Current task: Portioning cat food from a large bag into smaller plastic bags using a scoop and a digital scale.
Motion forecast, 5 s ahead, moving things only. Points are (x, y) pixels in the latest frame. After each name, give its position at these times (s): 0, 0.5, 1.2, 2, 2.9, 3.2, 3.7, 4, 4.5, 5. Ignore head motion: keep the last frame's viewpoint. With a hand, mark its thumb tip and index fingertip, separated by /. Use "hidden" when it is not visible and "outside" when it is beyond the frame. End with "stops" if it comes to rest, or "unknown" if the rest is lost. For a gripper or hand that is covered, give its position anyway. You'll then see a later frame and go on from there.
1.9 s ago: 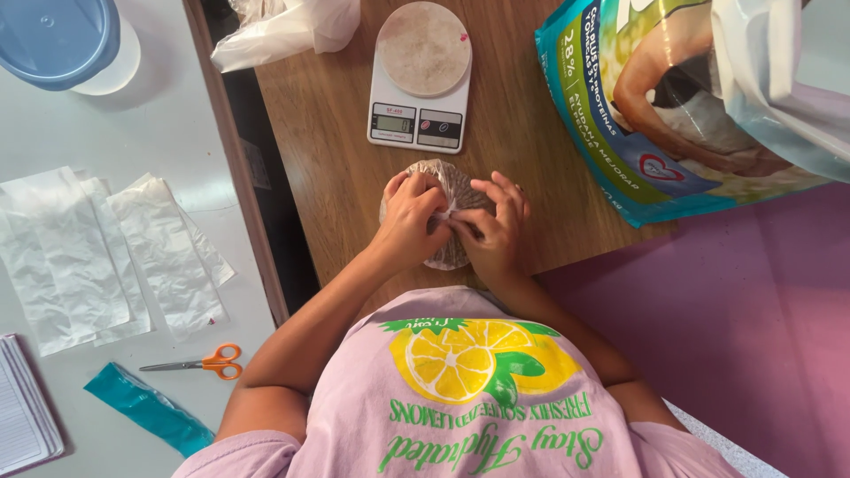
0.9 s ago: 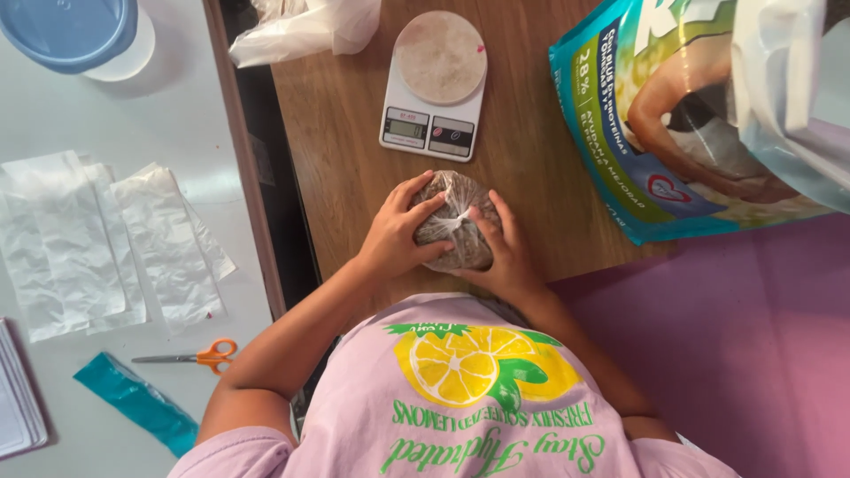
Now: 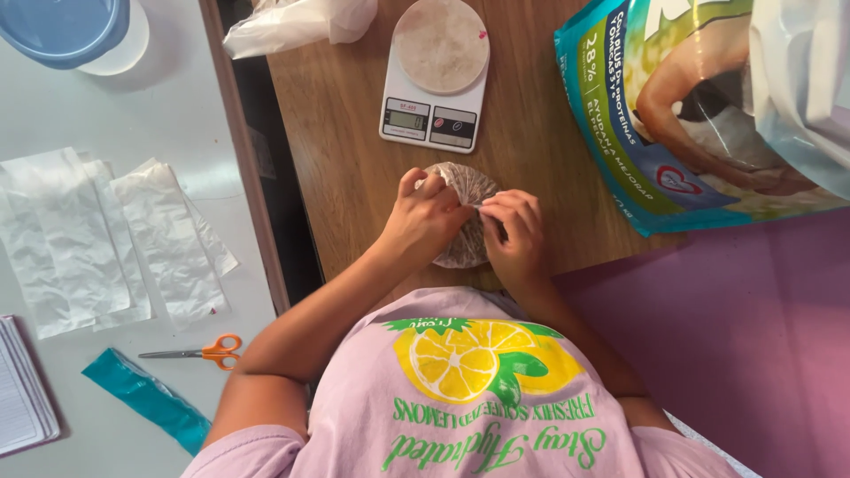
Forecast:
knotted clear bag of kibble: (457, 215) (460, 216) (457, 217) (454, 217) (452, 223) (450, 226) (452, 222) (451, 221) (456, 222) (471, 166)
left hand: (464, 212)/(466, 215) (460, 205)/(456, 208) (465, 216)/(452, 205) (457, 209)/(451, 214) (457, 226)/(448, 218) (441, 194)/(435, 193) (462, 226)/(453, 220) (458, 227)/(452, 217) (455, 251)/(448, 164) (454, 223)/(404, 127)
right hand: (481, 209)/(482, 211) (489, 212)/(488, 214) (471, 214)/(473, 212) (469, 214)/(468, 217) (467, 225)/(464, 216) (467, 225)/(468, 226) (469, 217)/(467, 222) (469, 221)/(468, 218) (463, 267)/(483, 191) (485, 211)/(539, 133)

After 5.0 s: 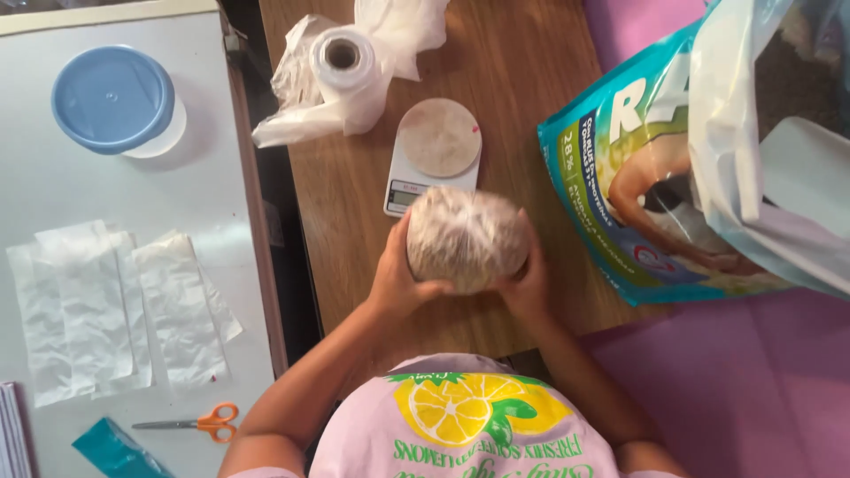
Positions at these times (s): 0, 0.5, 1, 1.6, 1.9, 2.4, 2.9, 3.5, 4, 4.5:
knotted clear bag of kibble: (466, 240) (507, 49) (507, 65) stops
small white plastic bag: (88, 303) (88, 303) (88, 303) (88, 303) (88, 303) (60, 323) (359, 312) (469, 261) (476, 271) (459, 267)
left hand: (452, 294)/(406, 208) (486, 81)/(460, 23) (455, 185)/(460, 166) (241, 360)/(242, 346) (125, 338)/(111, 316) (106, 360)/(88, 349) (308, 300)/(308, 264) (498, 296)/(471, 274) (440, 263)/(436, 263) (431, 277)/(425, 249)
right hand: (480, 283)/(527, 213) (493, 93)/(565, 38) (489, 121)/(527, 89) (321, 324)/(301, 322) (299, 345)/(279, 350) (316, 343)/(299, 342) (424, 326)/(427, 312) (483, 277)/(495, 270) (520, 246)/(525, 253) (479, 293)/(488, 282)

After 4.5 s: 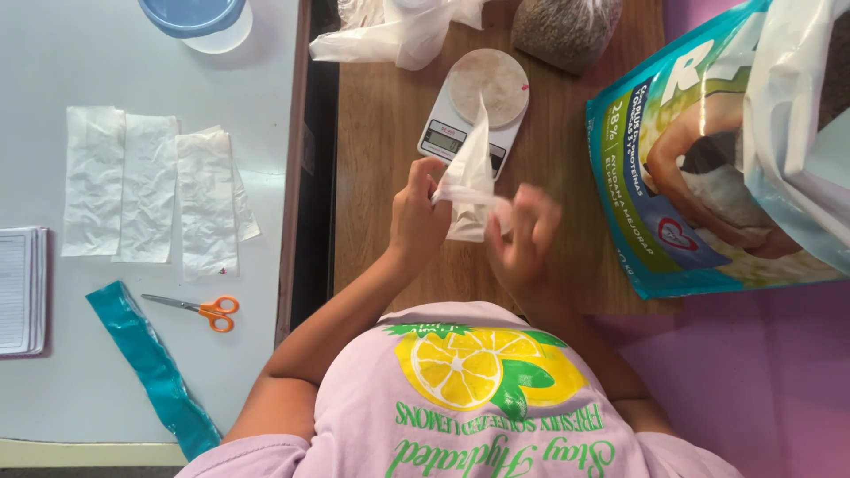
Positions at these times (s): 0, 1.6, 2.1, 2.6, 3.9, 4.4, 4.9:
small white plastic bag: (469, 186) (519, 164) (514, 173) (506, 175) (493, 194) (490, 203) (477, 211)
white plastic scoop: (830, 150) (822, 184) outside outside (552, 218) (595, 212) (681, 193)
left hand: (440, 200)/(440, 169) (488, 193)/(494, 148) (481, 197)/(493, 151) (478, 185)/(493, 149) (466, 200)/(490, 164) (464, 204)/(485, 168) (454, 208)/(471, 174)
right hand: (483, 218)/(494, 206) outside outside/(848, 212) outside (621, 260)/(612, 262) (702, 271)/(670, 262) unknown

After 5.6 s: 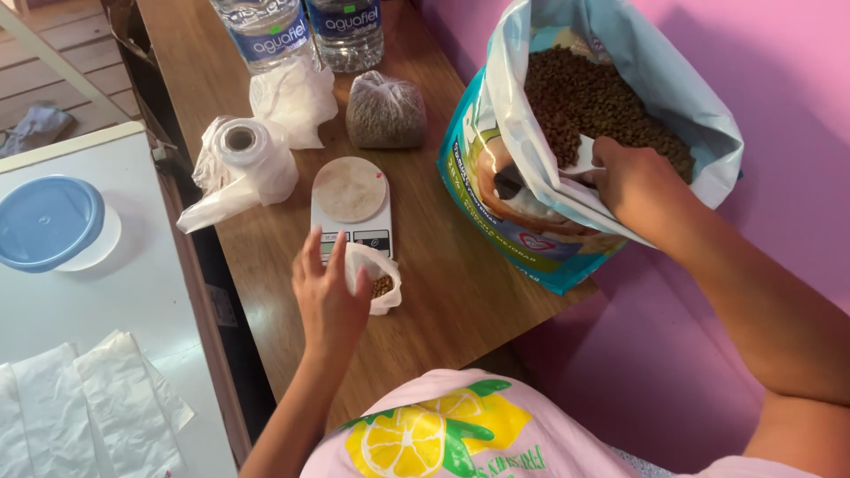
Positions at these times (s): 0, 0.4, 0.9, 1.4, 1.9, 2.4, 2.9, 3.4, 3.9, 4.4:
small white plastic bag: (373, 280) (373, 284) (373, 284) (373, 284) (373, 284) (366, 286) (360, 292) (367, 294) stops
white plastic scoop: (574, 155) (568, 163) (557, 154) (620, 137) (645, 139) (552, 225) (426, 285) (398, 285) (398, 282) (674, 143)
left hand: (370, 270)/(352, 236) (532, 163)/(518, 176) (484, 205)/(480, 205) (490, 215)/(504, 178) (341, 295)/(342, 282) (358, 301)/(350, 281) (355, 304)/(346, 268) (359, 309)/(347, 270) (363, 308)/(347, 268) (355, 314)/(345, 276)
right hand: (593, 177)/(601, 169) (578, 191)/(593, 181) (589, 188)/(604, 181) (660, 194)/(678, 184) (699, 202)/(720, 183) (616, 277)/(623, 247) (478, 307)/(479, 289) (445, 295)/(443, 297) (453, 294)/(447, 300) (738, 160)/(742, 149)

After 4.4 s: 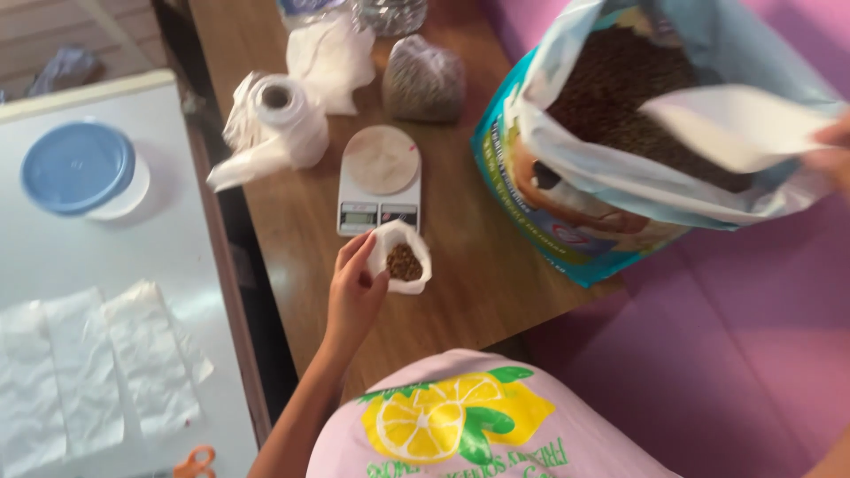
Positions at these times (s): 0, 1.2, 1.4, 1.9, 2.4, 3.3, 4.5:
white plastic scoop: (733, 127) (645, 106) (668, 107) (703, 112) (622, 170) (436, 257) (737, 86)
right hand: (803, 151)/(810, 139) (694, 147)/(693, 151) (724, 157)/(725, 154) (762, 171)/(765, 154) (699, 230)/(704, 201) (482, 272)/(480, 255) (734, 154)/(740, 149)

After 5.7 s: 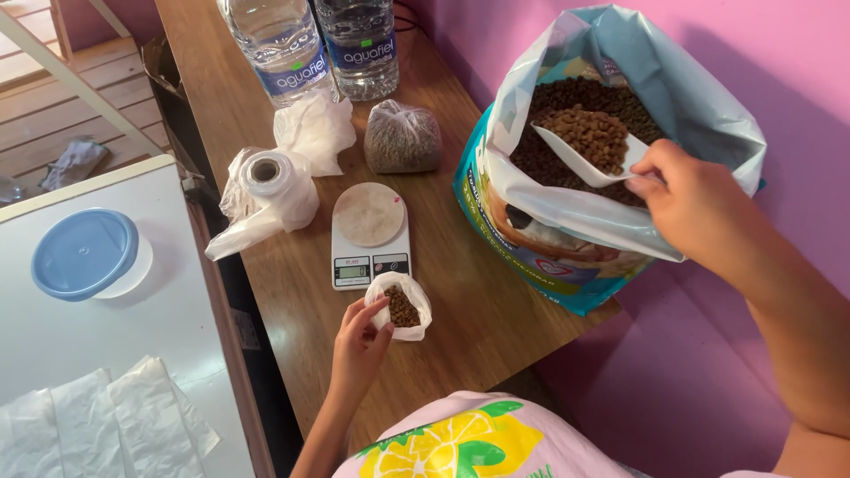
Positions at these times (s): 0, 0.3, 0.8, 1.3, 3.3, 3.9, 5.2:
white plastic scoop: (591, 146) (630, 137) (653, 144) (542, 254) hidden (560, 178) (637, 180)
left hand: (391, 328)/(389, 303) (391, 329)/(393, 307) (388, 327)/(379, 296) (382, 330)/(371, 295) (386, 356)/(342, 313) (404, 357)/(352, 306) (382, 355)/(345, 313)
right hand: (638, 180)/(641, 184) (692, 186)/(692, 176) (727, 199)/(728, 182) (623, 301)/(615, 279) unknown

